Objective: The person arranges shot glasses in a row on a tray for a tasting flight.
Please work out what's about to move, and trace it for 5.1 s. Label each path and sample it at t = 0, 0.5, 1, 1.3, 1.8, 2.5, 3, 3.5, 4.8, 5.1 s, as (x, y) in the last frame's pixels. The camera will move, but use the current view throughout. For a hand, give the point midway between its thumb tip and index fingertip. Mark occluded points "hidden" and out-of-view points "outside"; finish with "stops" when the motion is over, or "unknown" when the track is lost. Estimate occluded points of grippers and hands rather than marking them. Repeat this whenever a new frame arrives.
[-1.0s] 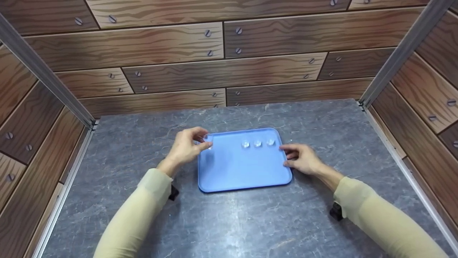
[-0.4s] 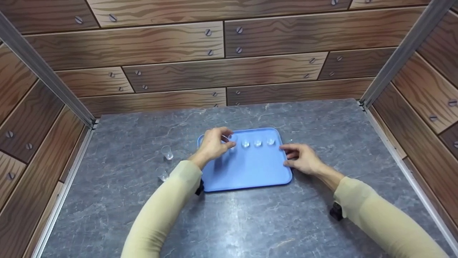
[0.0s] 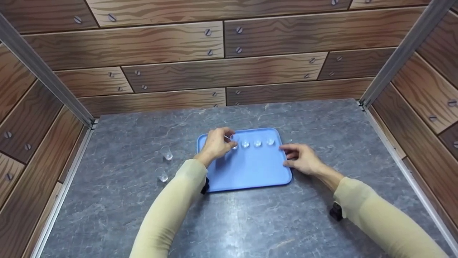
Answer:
clear shot glass: (162, 175) (162, 175) (162, 175) (162, 175) (162, 175) (162, 175) (162, 175) (161, 175) (201, 149) (207, 146)
left hand: (243, 142) (242, 141) (232, 137) (223, 140) (198, 153) (173, 173) (171, 175) (172, 175) (210, 151) (217, 146)

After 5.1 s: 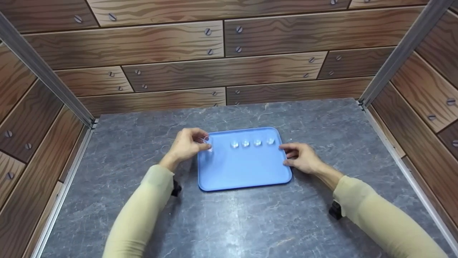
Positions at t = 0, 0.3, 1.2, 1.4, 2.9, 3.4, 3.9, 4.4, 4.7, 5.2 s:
clear shot glass: (208, 145) (216, 144) (223, 143) stops
clear shot glass: (167, 152) (167, 152) (167, 152) (167, 152) (167, 152) (166, 152) (167, 153) (174, 147) (189, 142) (208, 144)
left hand: (217, 145) (225, 144) (231, 144) (229, 143) (175, 151) (176, 152) (176, 152) (183, 147) (197, 141) (216, 144)

